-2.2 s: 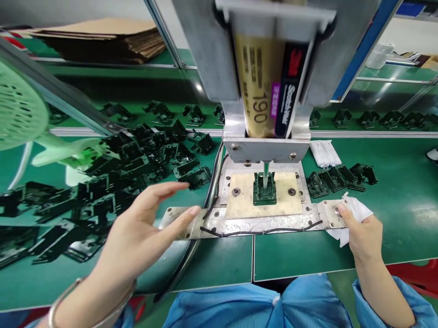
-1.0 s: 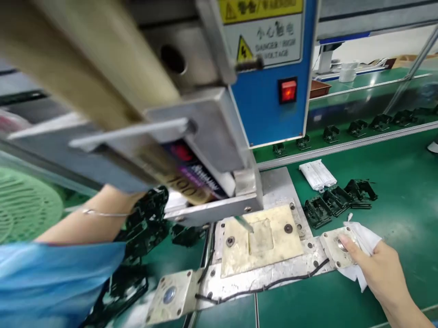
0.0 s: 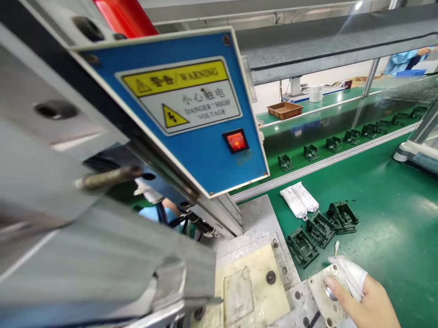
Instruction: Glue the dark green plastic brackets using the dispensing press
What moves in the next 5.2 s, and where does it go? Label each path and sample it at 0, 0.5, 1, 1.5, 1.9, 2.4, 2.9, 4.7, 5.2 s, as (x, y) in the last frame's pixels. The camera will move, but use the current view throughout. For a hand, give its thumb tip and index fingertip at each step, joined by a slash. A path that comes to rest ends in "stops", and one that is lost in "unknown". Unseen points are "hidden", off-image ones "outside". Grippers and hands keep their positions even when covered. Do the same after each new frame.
white wiping cloth: (355, 286) (354, 285) (356, 286) (357, 285) (362, 278) (362, 276) (361, 274) (356, 282) (361, 280)

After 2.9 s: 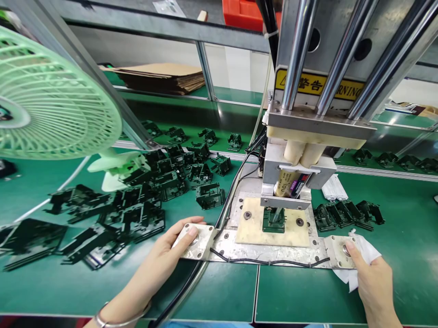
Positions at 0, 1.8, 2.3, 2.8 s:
right hand: (343, 241)/(349, 251) (342, 239)/(343, 236) (344, 239)/(347, 240) (345, 241)/(350, 243)

